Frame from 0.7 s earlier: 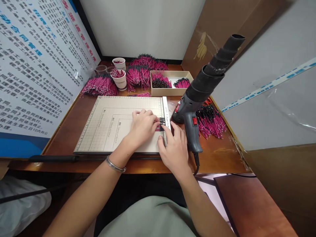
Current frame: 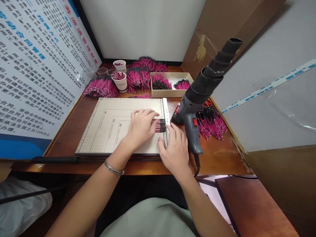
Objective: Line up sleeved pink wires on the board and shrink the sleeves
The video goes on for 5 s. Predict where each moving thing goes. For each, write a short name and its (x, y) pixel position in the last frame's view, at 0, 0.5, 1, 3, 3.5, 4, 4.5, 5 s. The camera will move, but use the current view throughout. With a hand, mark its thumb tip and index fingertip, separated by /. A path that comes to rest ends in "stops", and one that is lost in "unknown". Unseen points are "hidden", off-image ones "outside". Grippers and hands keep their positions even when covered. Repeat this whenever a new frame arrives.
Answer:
bunch of sleeved pink wires: (158, 126) (160, 125) (162, 124) (155, 124) (160, 124) (147, 126) (143, 126) (143, 126)
left hand: (156, 121)/(158, 118) (157, 131)/(157, 116) (162, 130)/(161, 116) (164, 134)/(162, 116) (160, 131)/(160, 117) (147, 133)/(148, 117) (144, 136)/(146, 139) (145, 137)/(145, 142)

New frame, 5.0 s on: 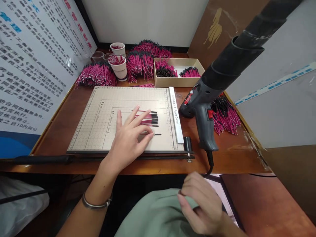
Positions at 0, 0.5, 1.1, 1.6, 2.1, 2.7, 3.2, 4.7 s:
right hand: (183, 188)/(183, 196) (182, 183)/(185, 175) (176, 183)/(169, 173) (162, 183)/(165, 183) (180, 185)/(176, 193) (176, 207)/(176, 211) (163, 149)/(164, 133) (162, 157)/(163, 139)

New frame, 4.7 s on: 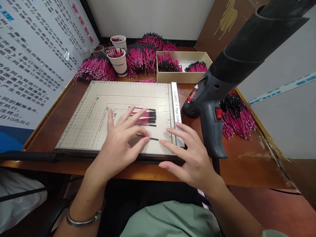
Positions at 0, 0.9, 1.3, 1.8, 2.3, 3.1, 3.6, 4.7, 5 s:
left hand: (146, 134)/(146, 140) (145, 135)/(146, 141) (145, 136)/(146, 142) (145, 136)/(146, 142) (146, 137)/(145, 143) (147, 137)/(145, 143) (145, 135)/(145, 139) (147, 138)/(146, 141) (146, 126)/(144, 130)
right hand: (157, 162)/(160, 141) (156, 163)/(159, 142) (159, 159)/(160, 142) (169, 146)/(169, 128) (172, 147)/(164, 146) (168, 146)/(160, 143) (171, 142)/(163, 140) (168, 184)/(160, 140) (165, 181)/(162, 131)

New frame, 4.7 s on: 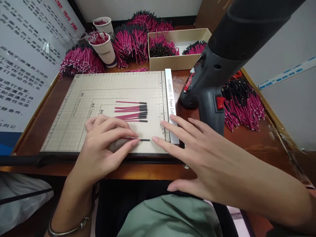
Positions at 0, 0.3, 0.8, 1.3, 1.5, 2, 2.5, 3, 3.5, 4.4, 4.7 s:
pink wire with black sleeve: (132, 120) (135, 121) (135, 127) (136, 129) (136, 129) (137, 130) (137, 131) (137, 132) (137, 132) (137, 133) (133, 132)
left hand: (136, 136)/(136, 139) (133, 123)/(134, 127) (136, 124)/(136, 130) (137, 127)/(136, 133) (137, 127)/(136, 134) (139, 128)/(136, 133) (141, 128)/(139, 135) (140, 129)/(139, 135) (140, 128)/(138, 135) (140, 131)/(138, 136) (136, 122)/(134, 127)
right hand: (161, 185)/(151, 138) (157, 183)/(153, 127) (155, 183)/(152, 126) (156, 181)/(150, 130) (156, 179)/(150, 131) (151, 190)/(150, 131) (153, 178)/(152, 131) (155, 174)/(150, 132) (158, 173)/(150, 133) (158, 169)/(151, 132) (155, 148)/(155, 121)

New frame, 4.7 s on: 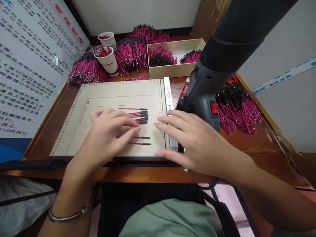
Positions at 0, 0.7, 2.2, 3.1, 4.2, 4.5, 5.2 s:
left hand: (137, 127)/(136, 132) (154, 108)/(152, 116) (136, 91)/(138, 93) (141, 127)/(139, 134) (143, 128)/(142, 134) (142, 130)/(141, 136) (136, 120)/(134, 127)
right hand: (155, 151)/(155, 126) (164, 126)/(166, 111) (158, 141)/(157, 122) (156, 154)/(152, 131) (157, 156)/(151, 131) (156, 155)/(151, 131) (156, 149)/(152, 130)

